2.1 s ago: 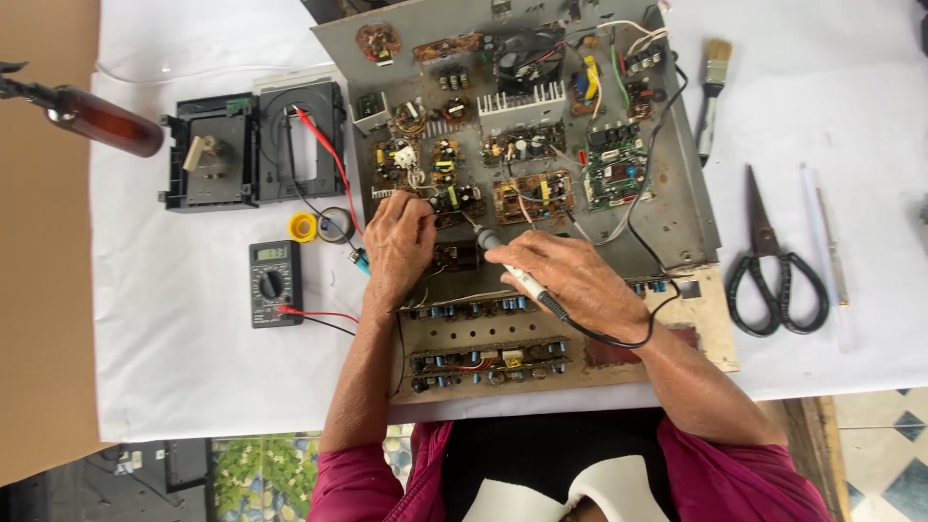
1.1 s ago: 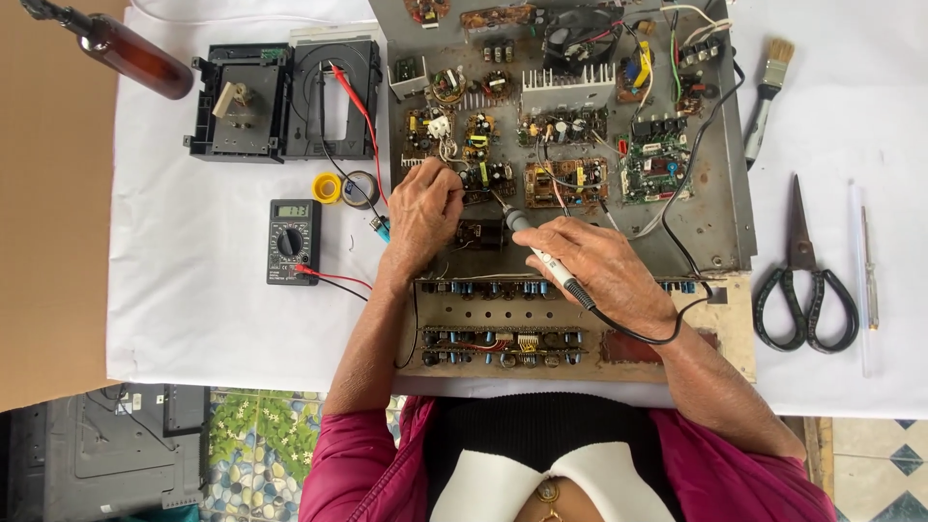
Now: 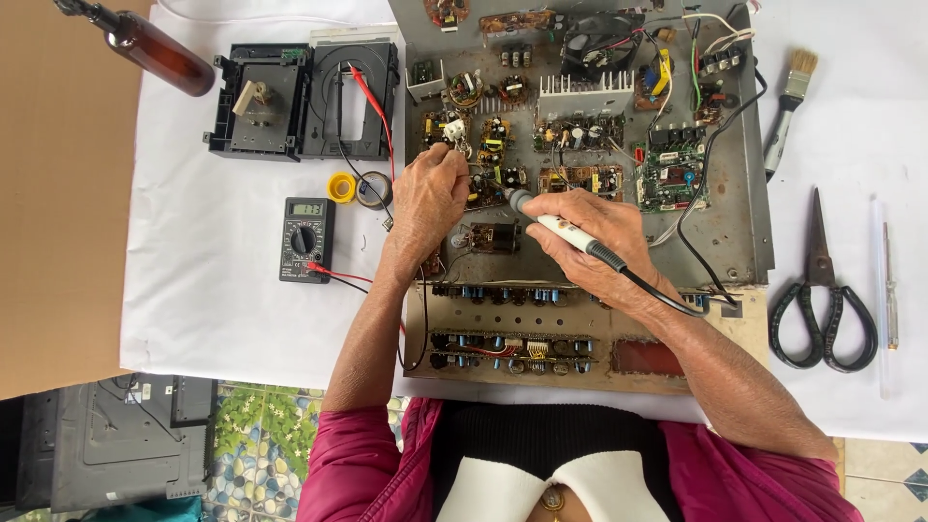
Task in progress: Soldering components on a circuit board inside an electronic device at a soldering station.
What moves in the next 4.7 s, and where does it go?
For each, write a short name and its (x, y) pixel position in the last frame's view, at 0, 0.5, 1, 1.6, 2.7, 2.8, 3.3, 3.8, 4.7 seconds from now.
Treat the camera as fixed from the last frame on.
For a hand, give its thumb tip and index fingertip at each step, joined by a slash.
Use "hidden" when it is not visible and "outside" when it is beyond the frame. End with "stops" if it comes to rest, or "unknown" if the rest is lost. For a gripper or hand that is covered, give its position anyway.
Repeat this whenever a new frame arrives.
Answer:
white and grey soldering iron: (557, 225) (558, 211) (554, 212) (547, 220) (537, 242) stops
left hand: (464, 182)/(459, 178) (469, 183)/(464, 182) (471, 187)/(466, 185) (469, 187)/(463, 186) (475, 198)/(469, 200) (474, 198)/(469, 200) (473, 192)/(469, 194) (477, 169)/(472, 168) (472, 164)/(469, 158)
right hand: (530, 219)/(527, 199) (527, 202)/(527, 184) (524, 206)/(523, 190) (525, 219)/(521, 200) (521, 250)/(514, 236) (520, 252)/(513, 237) (516, 261)/(515, 248) (515, 262)/(519, 252) (519, 258)/(516, 244)

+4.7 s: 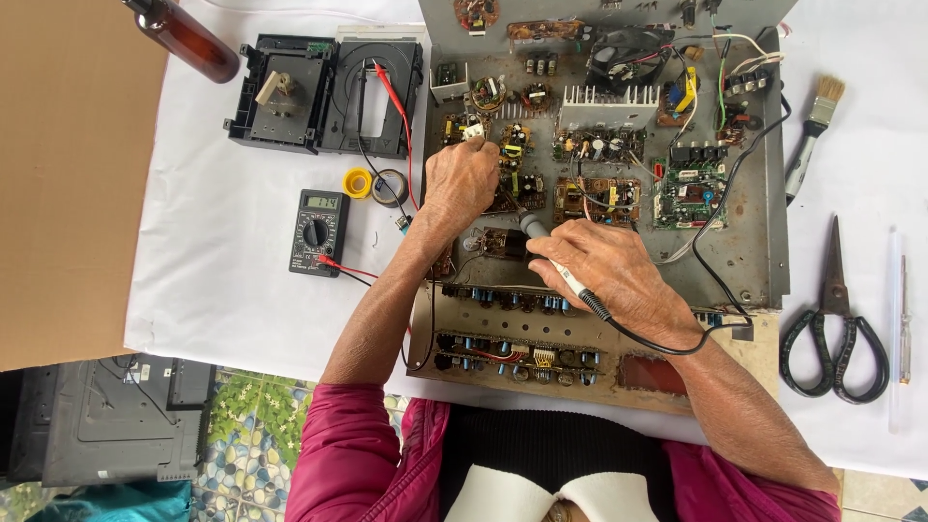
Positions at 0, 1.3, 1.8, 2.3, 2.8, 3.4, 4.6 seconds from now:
left hand: (491, 169)/(489, 164) (497, 174)/(500, 165) (492, 190)/(497, 181) (495, 202)/(495, 197) (494, 192)/(487, 189) (493, 195)/(487, 191) (497, 191)/(497, 188)
right hand: (535, 267)/(533, 253) (526, 248)/(542, 244) (528, 252)/(541, 240) (531, 260)/(535, 239) (537, 266)/(538, 248) (535, 264)/(536, 249) (528, 269)/(531, 247)

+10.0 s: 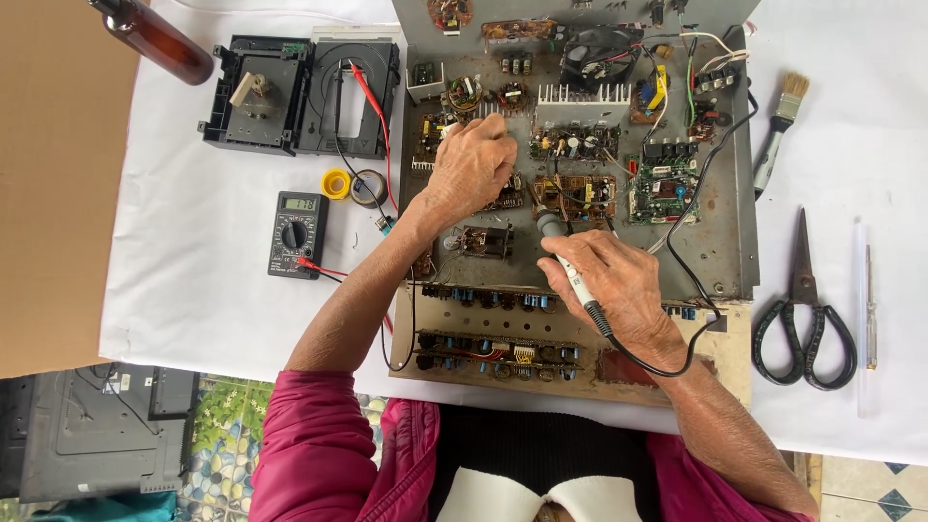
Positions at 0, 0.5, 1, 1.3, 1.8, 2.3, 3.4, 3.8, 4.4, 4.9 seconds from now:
left hand: (504, 159)/(499, 166) (500, 162)/(496, 167) (497, 173)/(493, 178) (498, 180)/(494, 183) (499, 174)/(495, 174) (503, 169)/(501, 167) (513, 177)/(510, 175) (510, 184)/(506, 183) (514, 184)/(507, 188) (518, 177)/(509, 186)

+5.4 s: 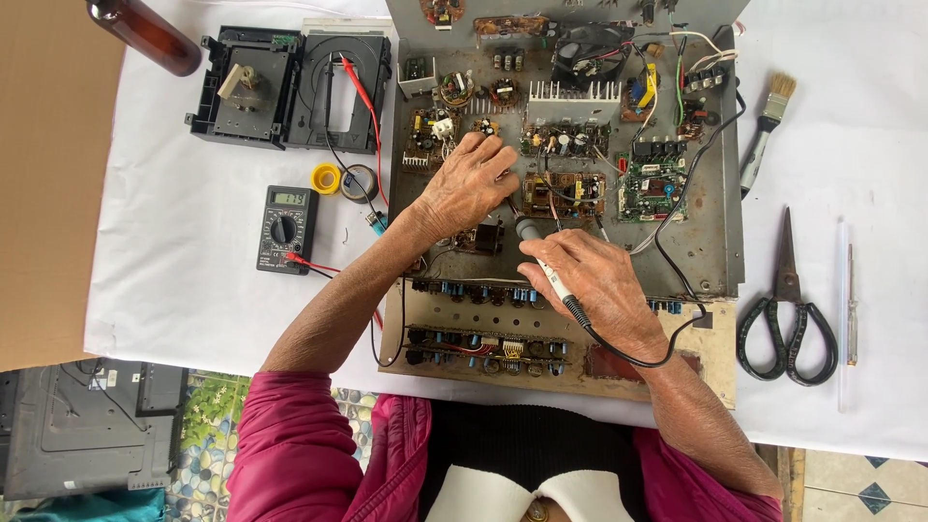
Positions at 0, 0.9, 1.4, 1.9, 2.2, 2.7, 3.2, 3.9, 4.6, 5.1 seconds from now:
small electronic component with wire leads: hidden hidden hidden hidden (472, 183) (452, 202) (438, 242) (498, 222) (489, 215) (497, 211)
left hand: (512, 176)/(502, 185) (497, 171)/(486, 187) (484, 176)/(481, 185) (490, 176)/(489, 187) (490, 176)/(490, 182) (476, 185)/(474, 195) (446, 211)/(457, 229) (500, 215)/(499, 229) (514, 209)/(511, 219) (500, 210)/(497, 223)
right hand: (522, 267)/(521, 249) (524, 265)/(524, 251) (523, 265)/(524, 251) (524, 265)/(524, 250) (524, 264)/(524, 250) (528, 264)/(528, 248) (531, 253)/(531, 236) (533, 251)/(539, 248) (529, 262)/(528, 246) (528, 263)/(523, 245)

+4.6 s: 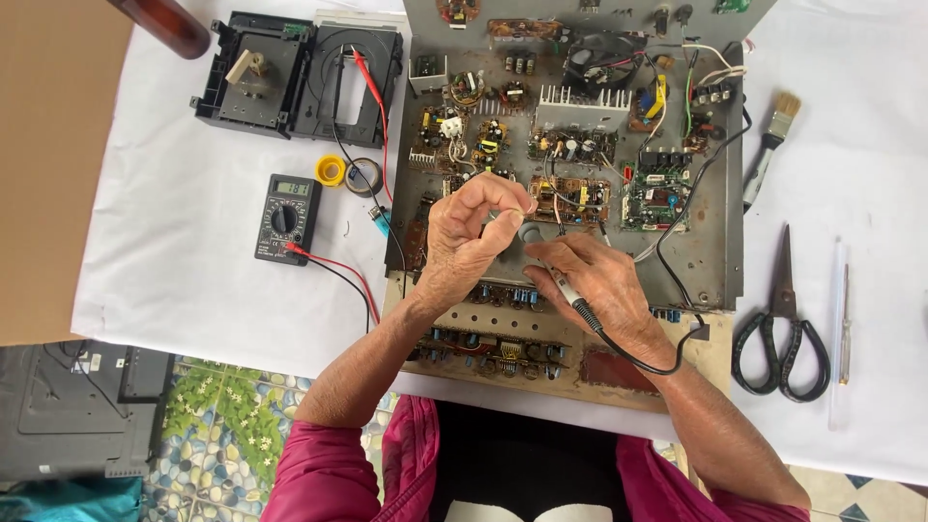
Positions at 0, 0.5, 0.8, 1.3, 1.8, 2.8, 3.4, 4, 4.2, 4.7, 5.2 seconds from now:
white and grey soldering iron: (554, 273) (552, 271) (603, 251) (588, 225) (594, 215) (584, 206) (588, 216) (601, 224) (605, 221) (605, 223) (566, 260)
small electronic component with wire leads: (496, 215) (504, 211) (500, 228) (511, 218) (520, 202) (515, 189) (527, 194) (531, 215) (534, 216) (536, 217) (500, 249)
left hand: (521, 209)/(517, 220) (507, 210)/(503, 223) (504, 225)/(500, 238) (504, 220)/(504, 229) (508, 197)/(512, 207) (502, 186)/(509, 191) (519, 194)/(528, 196) (528, 219)/(545, 216) (534, 221)/(543, 220) (538, 218)/(538, 225) (491, 255)/(487, 263)
right hand: (531, 264)/(532, 249) (530, 266)/(527, 247) (579, 245)/(567, 222) (553, 195)/(531, 192) (526, 199)/(527, 193) (521, 188)/(527, 189) (529, 191)/(535, 197) (533, 207)/(538, 215) (534, 212)/(541, 214) (533, 217)/(543, 218) (514, 237)/(518, 245)

